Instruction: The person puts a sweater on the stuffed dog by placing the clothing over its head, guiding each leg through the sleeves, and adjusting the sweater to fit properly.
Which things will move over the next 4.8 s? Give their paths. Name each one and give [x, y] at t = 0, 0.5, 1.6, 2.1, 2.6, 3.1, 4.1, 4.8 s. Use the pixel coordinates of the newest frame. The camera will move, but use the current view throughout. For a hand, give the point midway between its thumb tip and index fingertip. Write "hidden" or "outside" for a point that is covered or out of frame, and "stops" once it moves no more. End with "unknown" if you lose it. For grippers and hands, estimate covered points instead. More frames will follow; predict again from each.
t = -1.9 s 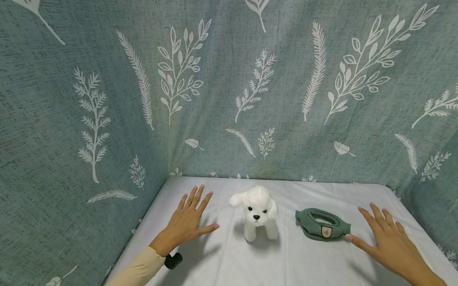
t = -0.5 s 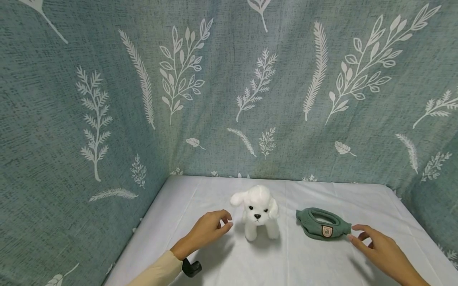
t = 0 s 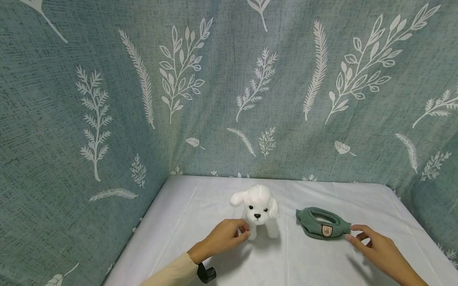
left hand: [244, 232] [267, 241] [302, 228] [307, 220] [306, 215] [308, 215] [308, 221] [310, 218]
right hand: [341, 230] [339, 229] [336, 227] [332, 226] [329, 223] [325, 222] [324, 225] [326, 222]

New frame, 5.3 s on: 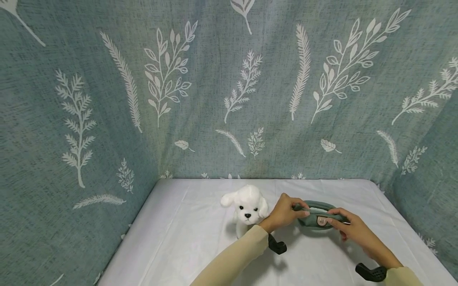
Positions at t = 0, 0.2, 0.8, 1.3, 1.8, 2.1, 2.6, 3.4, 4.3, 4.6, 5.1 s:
green dog sweater with patch: [318, 217] [320, 215] [324, 208] [322, 200] [316, 196] [308, 193] [292, 187] [266, 184] [248, 190] [245, 192] [246, 197]
left hand: [303, 211] [305, 210] [309, 203] [306, 195] [300, 191] [293, 188] [277, 181] [251, 179] [233, 183] [229, 185] [228, 190]
right hand: [319, 215] [323, 213] [329, 206] [326, 198] [320, 193] [314, 190] [299, 184] [272, 182] [253, 187] [251, 189] [252, 192]

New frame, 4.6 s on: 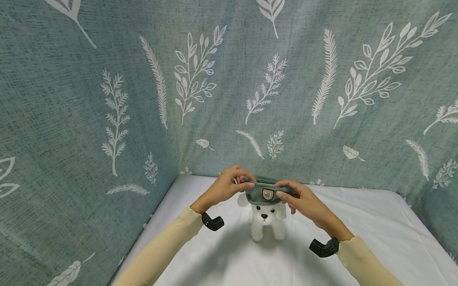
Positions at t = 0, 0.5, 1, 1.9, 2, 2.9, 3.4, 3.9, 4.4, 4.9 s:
green dog sweater with patch: [264, 192] [265, 198] [265, 200] [268, 205] [268, 207] [270, 211] [270, 211] [269, 214] stops
left hand: [249, 184] [247, 190] [250, 192] [257, 196] [256, 197] [256, 197] [252, 199] [256, 200] [255, 202] [252, 202]
right hand: [270, 190] [271, 193] [267, 193] [268, 192] [268, 192] [272, 196] [273, 197] [271, 199] [271, 201] [274, 202]

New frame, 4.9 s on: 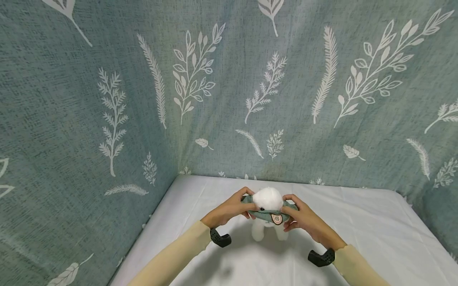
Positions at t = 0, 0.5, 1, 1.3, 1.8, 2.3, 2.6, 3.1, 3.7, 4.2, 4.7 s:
green dog sweater with patch: [270, 215] [271, 213] [270, 213] [271, 214] [270, 221] [271, 218] [271, 222] [272, 226] stops
left hand: [252, 202] [251, 202] [254, 203] [255, 204] [255, 207] [257, 203] [258, 205] [258, 209] stops

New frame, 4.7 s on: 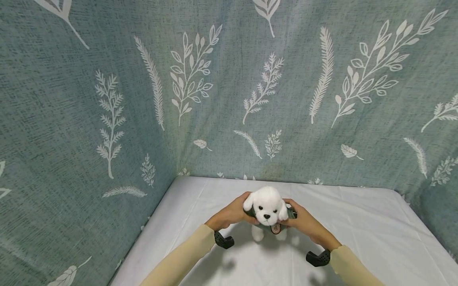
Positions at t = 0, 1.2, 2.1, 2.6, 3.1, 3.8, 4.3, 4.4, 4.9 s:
white stuffed dog: [268, 213] [267, 212] [271, 214] [272, 227] [273, 232] [271, 233] [270, 232] [270, 232] [271, 237]
green dog sweater with patch: [270, 227] [267, 226] [272, 216] [272, 215] [273, 214] [271, 214] [271, 213] [270, 213] [280, 215]
left hand: [253, 208] [255, 209] [258, 206] [259, 212] [259, 215] [254, 216] [257, 200] [263, 203] [276, 226]
right hand: [271, 208] [269, 209] [270, 206] [272, 210] [271, 213] [274, 214] [282, 212] [281, 214] [280, 220]

